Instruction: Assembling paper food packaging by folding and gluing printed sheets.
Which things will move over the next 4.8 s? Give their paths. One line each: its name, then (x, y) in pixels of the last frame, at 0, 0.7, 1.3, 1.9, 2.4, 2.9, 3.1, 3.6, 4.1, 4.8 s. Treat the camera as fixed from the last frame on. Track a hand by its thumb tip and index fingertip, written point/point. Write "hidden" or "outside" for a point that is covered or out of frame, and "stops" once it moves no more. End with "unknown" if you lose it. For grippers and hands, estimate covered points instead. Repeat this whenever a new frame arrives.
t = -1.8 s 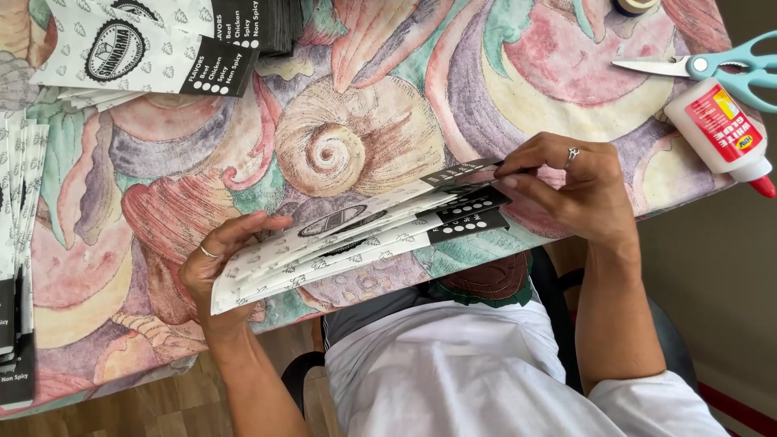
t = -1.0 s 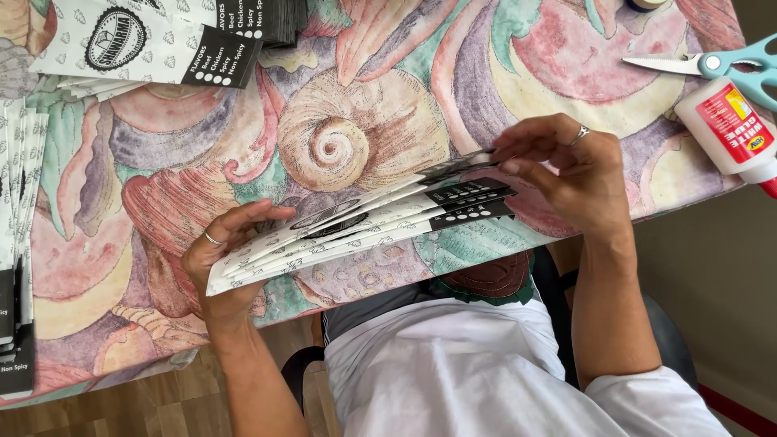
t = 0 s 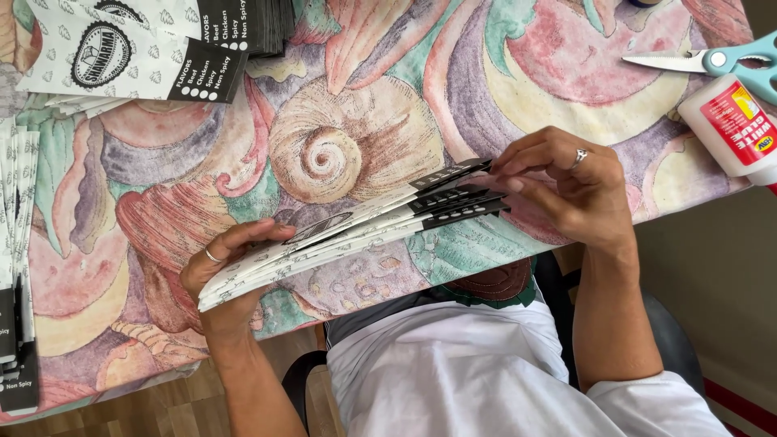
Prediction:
stack of shawarma paper wrappers: (352, 233) (358, 239) (356, 238) (355, 231) (353, 232) (349, 227) (346, 222) (352, 216) (365, 225) (369, 225)
left hand: (287, 274)/(270, 228) (281, 281)/(267, 228) (279, 272)/(268, 224) (285, 271)/(268, 222) (291, 270)/(265, 218) (290, 262)/(257, 206) (283, 256)/(250, 210) (285, 259)/(246, 218) (294, 254)/(265, 209) (294, 241)/(276, 214)
right hand: (502, 179)/(503, 173) (507, 189)/(502, 193) (495, 207)/(497, 211) (499, 209)/(503, 210) (502, 205)/(503, 200) (478, 176)/(485, 164) (483, 185)/(495, 135) (462, 184)/(463, 122) (506, 197)/(489, 136) (512, 159)/(496, 153)

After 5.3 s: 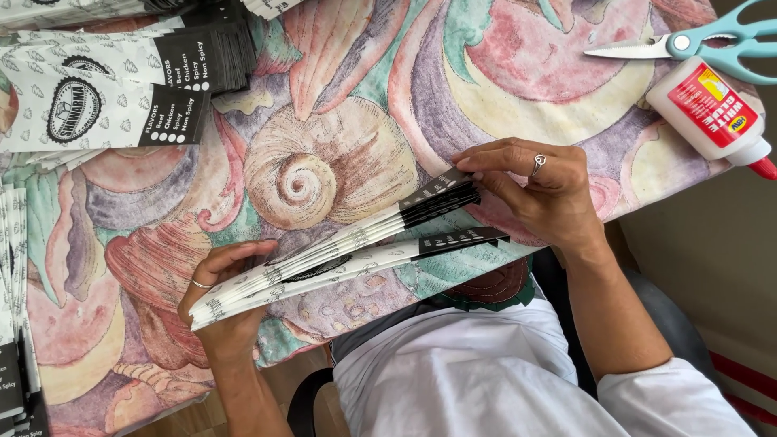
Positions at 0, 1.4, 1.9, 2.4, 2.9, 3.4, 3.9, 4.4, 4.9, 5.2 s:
left hand: (278, 275)/(251, 249) (287, 280)/(253, 252) (253, 282)/(255, 256) (283, 279)/(246, 247) (292, 287)/(252, 253) (287, 287)/(256, 256) (286, 288)/(257, 255) stops
right hand: (475, 167)/(464, 167) (501, 202)/(501, 187) (515, 221)/(511, 214) (506, 223)/(500, 205) (485, 249)/(490, 213) (496, 253)/(505, 192) (492, 221)/(518, 189) (507, 213)/(516, 200) (525, 254)/(542, 186) (538, 209)/(521, 206)

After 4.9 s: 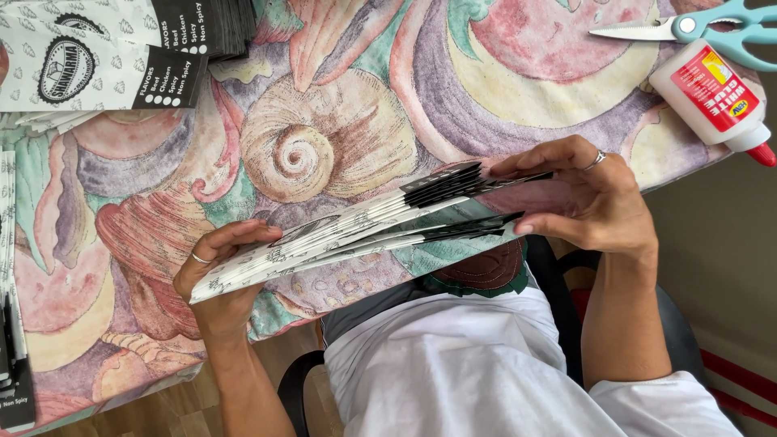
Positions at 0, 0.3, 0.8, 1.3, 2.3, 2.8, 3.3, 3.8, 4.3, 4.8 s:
right hand: (522, 230)/(543, 158) (538, 184)/(521, 181) (536, 190)/(518, 179) (486, 196)/(490, 174) (505, 215)/(498, 212) (503, 191)/(515, 183) (506, 198)/(510, 196) (510, 194)/(516, 147) (463, 221)/(497, 130) (466, 205)/(470, 193)

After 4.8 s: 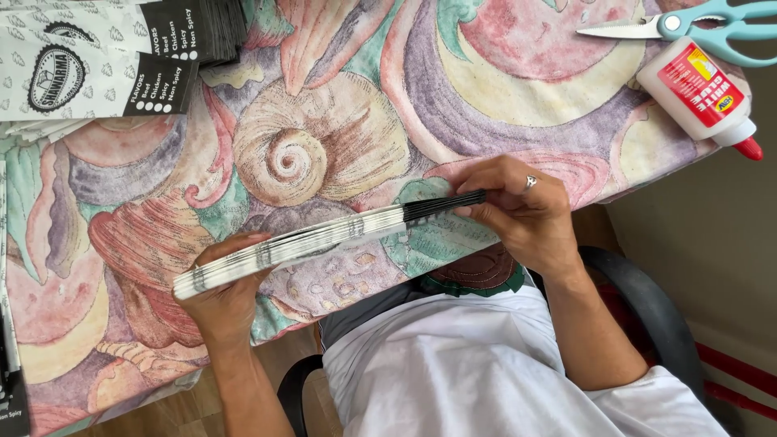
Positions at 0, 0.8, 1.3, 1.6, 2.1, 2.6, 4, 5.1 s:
stack of shawarma paper wrappers: (334, 238) (345, 241) (355, 254) (442, 407) outside (316, 416) (310, 305) outside
left hand: (277, 257)/(251, 240) (290, 268)/(267, 243) (287, 302)/(242, 246) outside/(455, 407) outside outside/(208, 423) (273, 354)/(254, 290) (119, 95)/(120, 106)
right hand: (457, 209)/(460, 197) (463, 218)/(474, 142) (507, 218)/(526, 175) (526, 334)/(576, 258) outside (597, 342)/(628, 300) (429, 233)/(423, 176) outside

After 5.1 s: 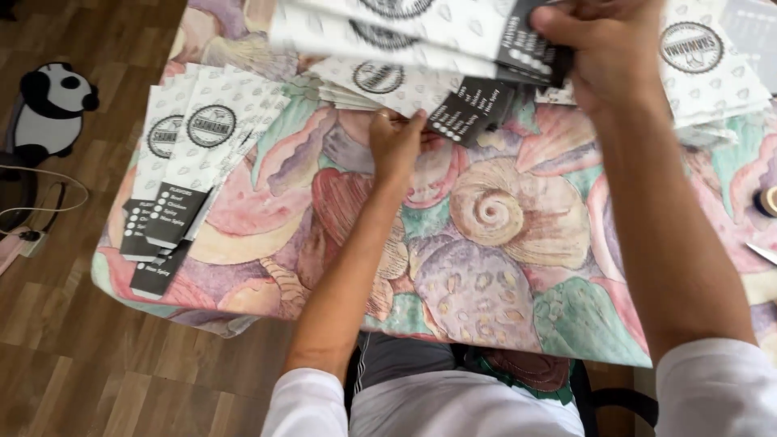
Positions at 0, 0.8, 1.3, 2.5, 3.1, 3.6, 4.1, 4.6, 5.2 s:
stack of shawarma paper wrappers: (419, 27) (403, 62) (407, 76) (407, 76) hidden hidden hidden hidden hidden
shawarma paper wrapper: (202, 152) (202, 152) (202, 152) (313, 188) (572, 237) (571, 236) (571, 239) (577, 239) (719, 268)
shawarma paper wrapper: hidden hidden hidden (263, 196) (444, 220) (441, 224) (441, 224) (441, 224) (468, 223)
shawarma paper wrapper: hidden hidden hidden (222, 175) (397, 185) (404, 194) stops
left hand: (422, 112)/(407, 116) (426, 140)/(424, 130) (232, 179)/(210, 167) (300, 260)/(288, 218) (474, 295)/(459, 247) (554, 354)/(552, 337) (557, 336)/(553, 333) (555, 331)/(555, 326) (458, 318)/(505, 281)
right hand: (529, 15)/(560, 6) (434, 120)/(432, 32) (417, 130)/(425, 45) (457, 223)/(438, 183) (583, 319)/(556, 294) (567, 351)/(572, 344) (572, 339)/(581, 342) (584, 338)/(577, 329) (712, 350)/(706, 331)

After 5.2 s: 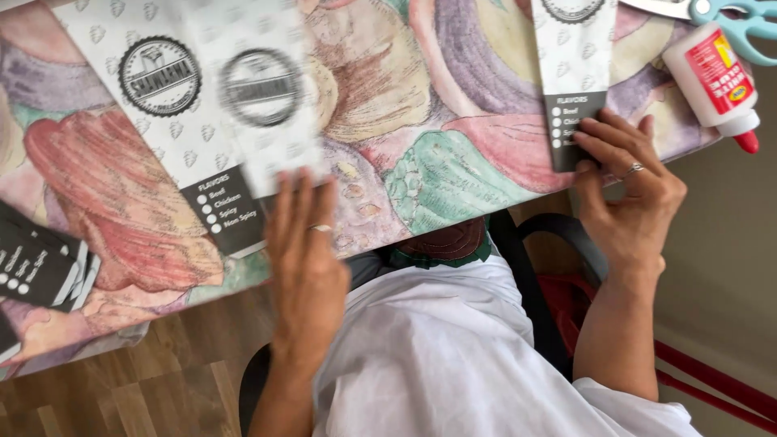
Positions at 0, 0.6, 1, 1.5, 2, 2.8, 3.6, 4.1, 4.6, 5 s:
shawarma paper wrapper: (574, 55) (572, 57) (572, 57) (572, 57) (600, 52) (606, 58) (599, 60) stops
shawarma paper wrapper: (270, 121) (368, 99) (367, 100) (368, 98) (494, 66) (530, 70) (517, 75) (517, 75) (517, 75) (531, 74)
shawarma paper wrapper: (180, 115) (180, 115) (180, 115) (180, 115) (180, 115) (180, 115) (362, 99) (363, 103) (363, 103) (406, 82)
left hand: (310, 242)/(332, 181) (401, 239)/(397, 228) (395, 225)/(398, 225) (381, 224)/(398, 213) (498, 187)/(509, 159) (529, 188)/(548, 162) (387, 241)/(384, 220) (381, 232)/(382, 233) (366, 233)/(384, 216) (428, 212)/(443, 182)
right hand: (586, 161)/(574, 142) (419, 238)/(420, 218) (418, 224)/(423, 224) (433, 217)/(424, 212) (581, 150)/(592, 131) (602, 158)/(619, 131) (402, 243)/(403, 222) (406, 228)/(413, 231) (415, 224)/(416, 220) (549, 176)/(545, 163)

